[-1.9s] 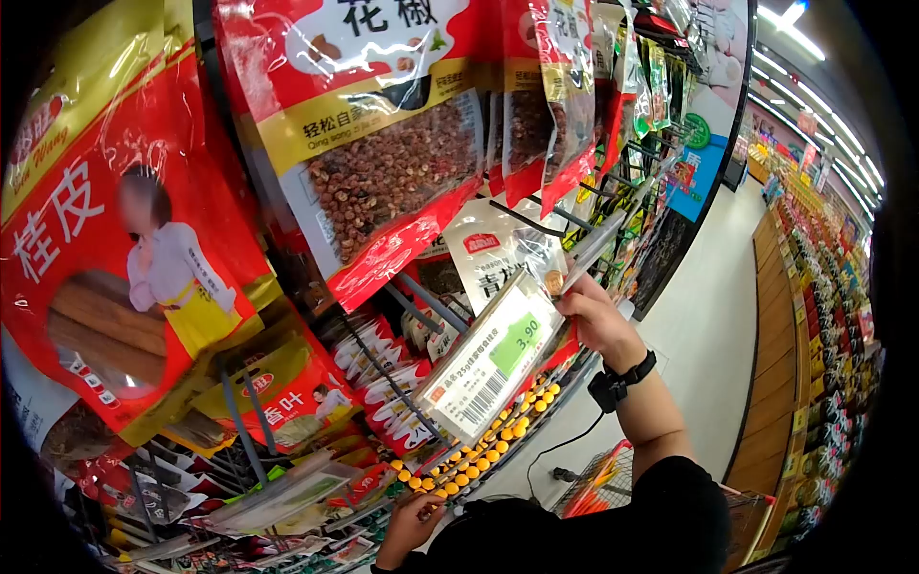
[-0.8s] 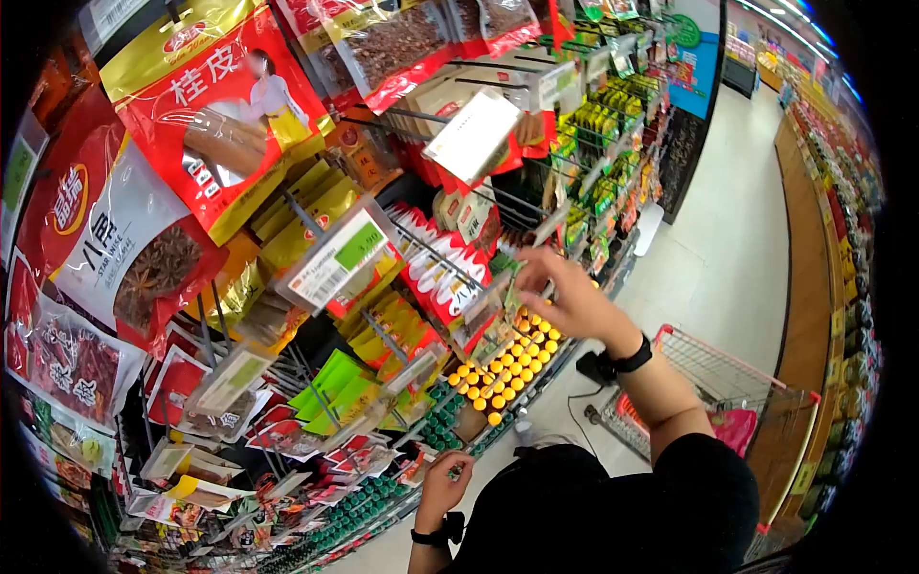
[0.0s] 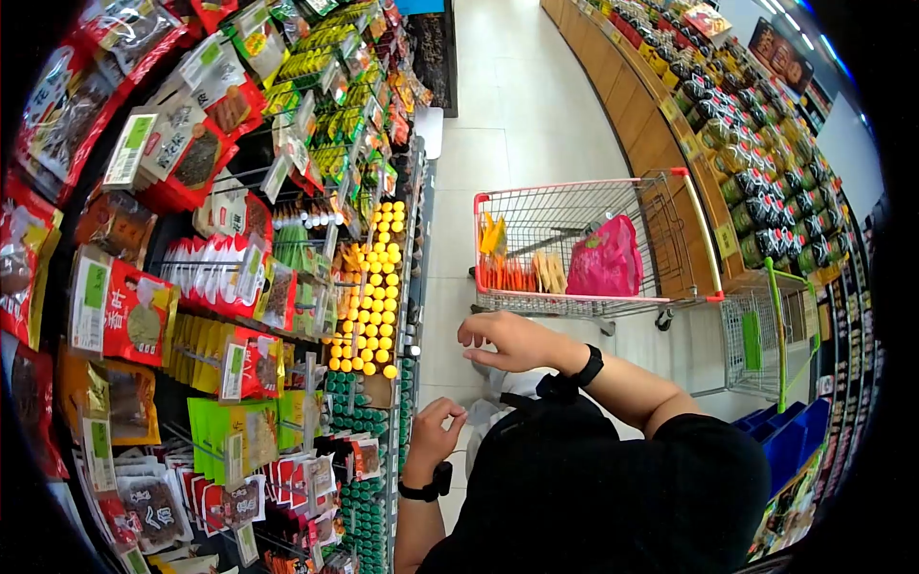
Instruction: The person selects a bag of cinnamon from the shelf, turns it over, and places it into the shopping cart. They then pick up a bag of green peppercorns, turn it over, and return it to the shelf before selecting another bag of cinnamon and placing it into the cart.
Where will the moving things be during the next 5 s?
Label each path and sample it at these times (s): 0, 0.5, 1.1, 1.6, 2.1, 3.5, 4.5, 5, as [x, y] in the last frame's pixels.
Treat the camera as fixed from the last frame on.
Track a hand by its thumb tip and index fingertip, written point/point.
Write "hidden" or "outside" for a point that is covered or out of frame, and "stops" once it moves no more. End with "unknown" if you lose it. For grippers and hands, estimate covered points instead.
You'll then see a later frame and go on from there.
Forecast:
yellow cinnamon bag: [497, 235] [497, 235] [497, 235] [486, 239] [487, 235] [423, 445] [297, 500] [226, 455]
left hand: [466, 414]/[458, 414] [502, 391]/[492, 392] [574, 331]/[565, 335] [574, 347]/[568, 354] [556, 360]/[552, 367] [463, 478]/[434, 468] [364, 521]/[367, 513] [293, 495]/[299, 489]
right hand: [469, 357]/[466, 343] [509, 344]/[504, 331] [543, 279]/[530, 271] [491, 246]/[485, 231] [501, 245]/[500, 241] [444, 458]/[429, 446] [319, 501]/[295, 482] [246, 447]/[231, 427]

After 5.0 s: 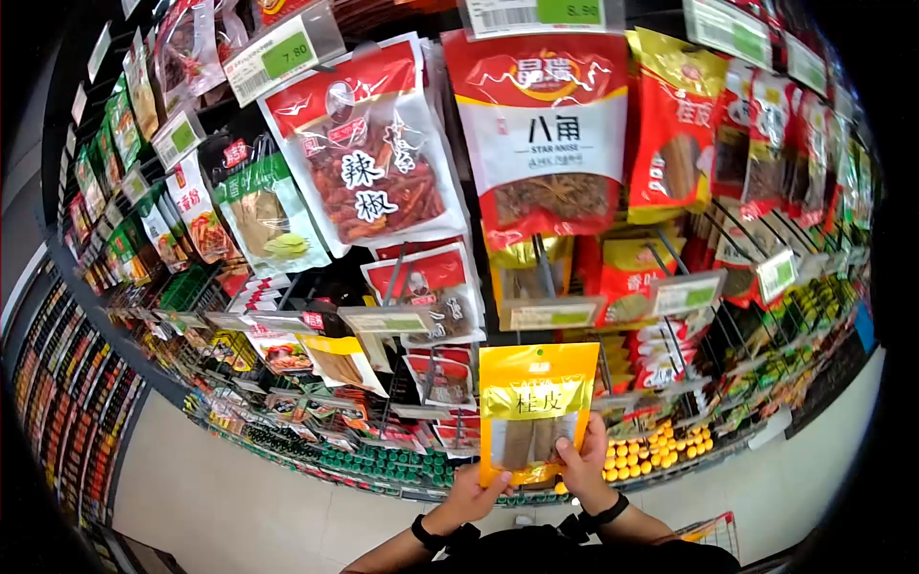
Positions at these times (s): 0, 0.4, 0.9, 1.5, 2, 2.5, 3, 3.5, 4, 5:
yellow cinnamon bag: [536, 412] [556, 377] [554, 385] [565, 395] [576, 396] [571, 394] [566, 360] [541, 310] [538, 286] [538, 286]
left hand: [508, 475]/[510, 477] [516, 473]/[525, 460] [474, 479]/[488, 472] [446, 491]/[465, 481] [434, 486]/[461, 474] [433, 484]/[460, 470] [432, 486]/[457, 476] [422, 488]/[446, 476] [435, 513]/[460, 503] outside
right hand: [558, 438]/[569, 417] [578, 403]/[593, 379] [562, 404]/[589, 387] [563, 414]/[593, 401] [578, 405]/[598, 394] [572, 402]/[592, 392] [565, 376]/[591, 362] [540, 333]/[549, 302] [514, 401]/[523, 386] unknown

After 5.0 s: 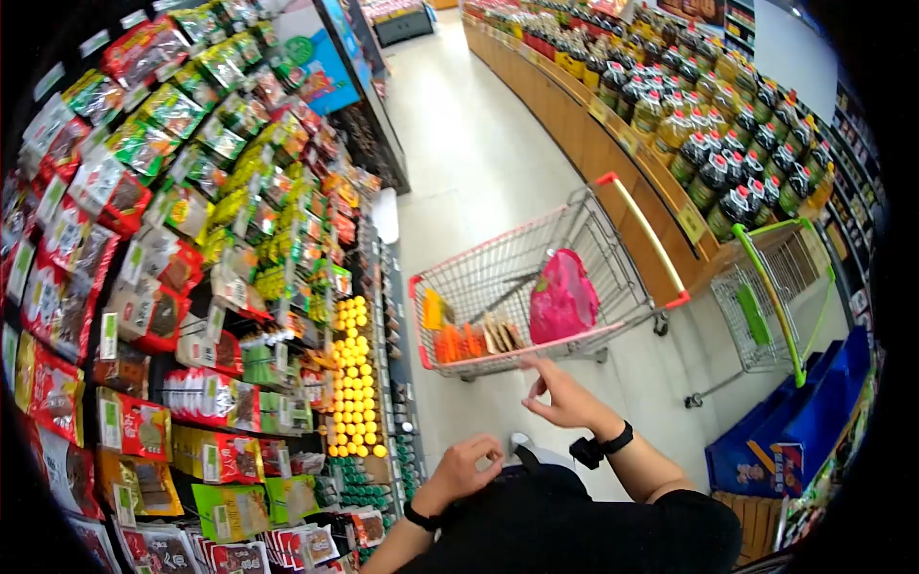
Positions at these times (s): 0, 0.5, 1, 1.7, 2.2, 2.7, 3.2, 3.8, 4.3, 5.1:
yellow cinnamon bag: [439, 310] [439, 310] [442, 294] [439, 295] [469, 253] [524, 297] [443, 396] [333, 554] [303, 553] [205, 533]
left hand: [500, 460]/[498, 455] [536, 390]/[539, 383] [457, 319]/[452, 319] [453, 306]/[445, 308] [469, 272]/[470, 269] [518, 302]/[485, 285] [459, 433]/[444, 416] [372, 555]/[348, 547] outside [240, 549]/[224, 549]
right hand: [528, 404]/[524, 363] [591, 371]/[603, 335] [565, 310]/[576, 282] [541, 275]/[544, 253] [539, 267]/[531, 245] [532, 324]/[517, 306] [464, 401]/[451, 383] [371, 558]/[332, 536] [331, 555]/[314, 543] [229, 538]/[192, 500]

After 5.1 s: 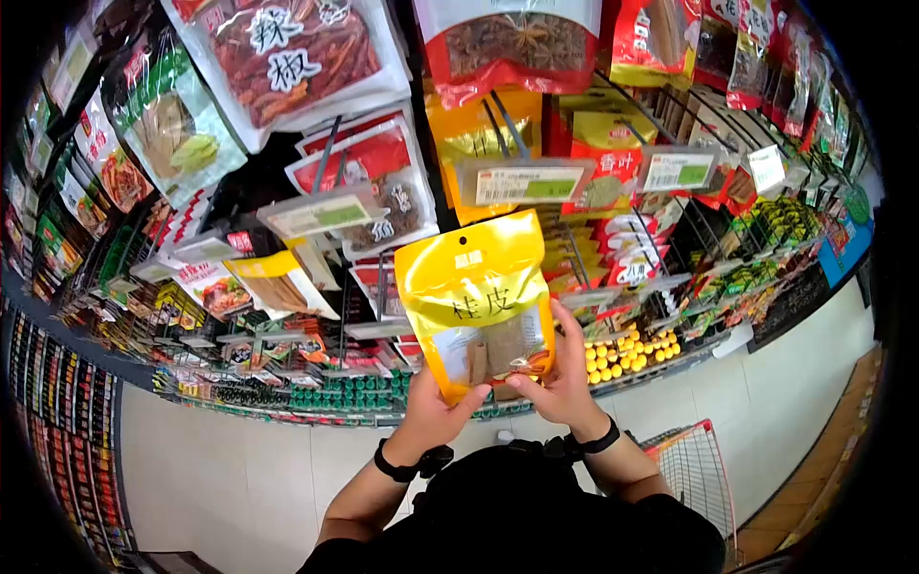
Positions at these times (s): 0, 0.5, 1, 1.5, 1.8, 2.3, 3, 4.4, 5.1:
yellow cinnamon bag: [478, 306] [501, 257] [521, 245] [524, 209] [505, 182] [486, 176] stops
yellow cinnamon bag: hidden hidden hidden hidden hidden hidden [732, 508] [672, 447] [706, 460]
left hand: [486, 388]/[466, 348] [498, 364]/[482, 329] [474, 385]/[462, 318] [443, 437]/[461, 421] [426, 444]/[443, 433] [456, 463]/[470, 452] outside/[638, 572] [666, 463]/[659, 454] [704, 465]/[701, 467]
right hand: [509, 380]/[550, 303] [527, 321]/[565, 249] [528, 298]/[568, 251] [518, 274]/[544, 239] [503, 243]/[526, 199] [524, 353]/[535, 341] [672, 561]/[688, 555] [703, 543]/[710, 540] [714, 525]/[721, 521]

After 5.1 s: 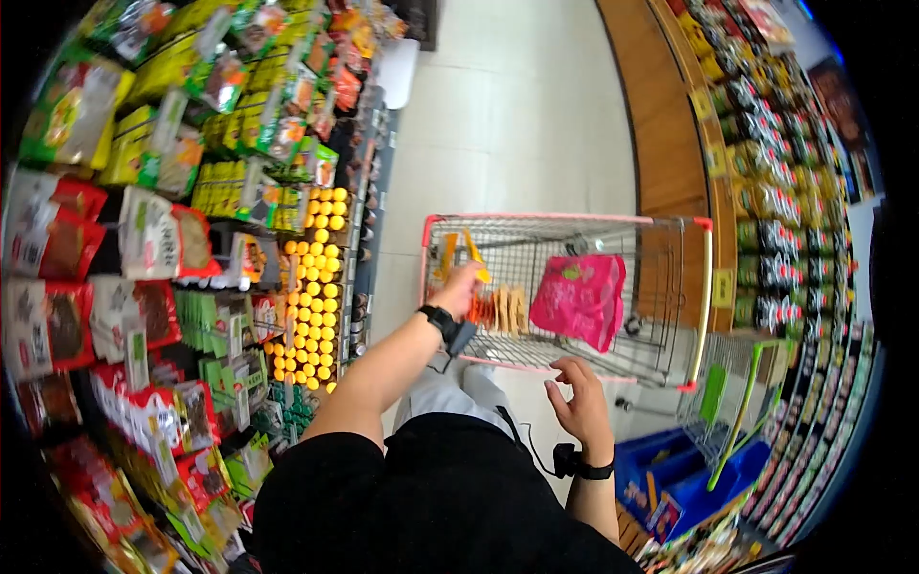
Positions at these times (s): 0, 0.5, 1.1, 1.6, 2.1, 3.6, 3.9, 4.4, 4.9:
yellow cinnamon bag: [475, 258] [596, 332] [514, 409] [430, 495] [368, 561] outside [192, 569] [174, 561] [178, 566]
left hand: [481, 263]/[482, 264] [570, 345]/[590, 345] [537, 428]/[518, 404] [473, 530]/[437, 524] outside outside outside outside outside
right hand: [550, 383]/[556, 365] [603, 347]/[605, 320] [548, 391]/[537, 375] [468, 532]/[435, 501] outside/[385, 568] outside outside outside/[170, 572] outside

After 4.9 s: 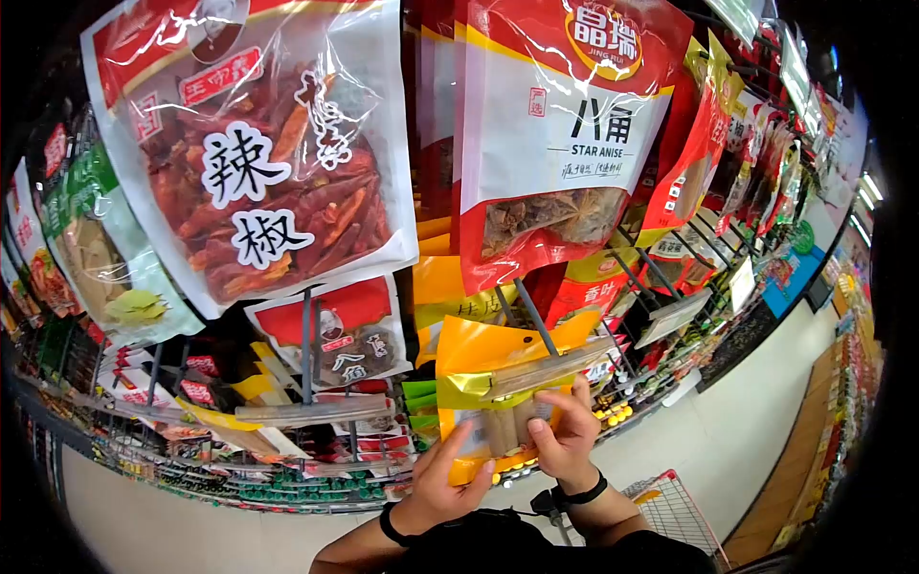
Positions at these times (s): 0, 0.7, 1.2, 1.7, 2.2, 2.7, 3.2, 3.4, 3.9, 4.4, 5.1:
yellow cinnamon bag: [508, 393] [509, 403] [508, 391] [482, 343] [467, 312] [473, 323] stops
yellow cinnamon bag: [643, 498] [643, 498] [643, 498] [643, 498] [643, 498] [643, 498] [643, 498] [643, 498] [643, 498] [645, 496] [661, 471]
left hand: [491, 464]/[465, 422] [507, 482]/[478, 428] [509, 485]/[477, 423] [502, 475]/[454, 403] [512, 521]/[519, 466] [499, 567]/[506, 555] outside/[556, 557] [592, 557]/[584, 533] [667, 507]/[668, 503] [664, 497]/[666, 493] [619, 484]/[616, 479]
right hand: [529, 420]/[535, 395] [533, 427]/[530, 397] [541, 427]/[537, 391] [490, 396]/[506, 343] [471, 391]/[492, 332] [522, 517]/[522, 476] outside [678, 556]/[669, 551] [657, 480]/[665, 473] [645, 493]/[641, 494] [662, 479]/[656, 472]

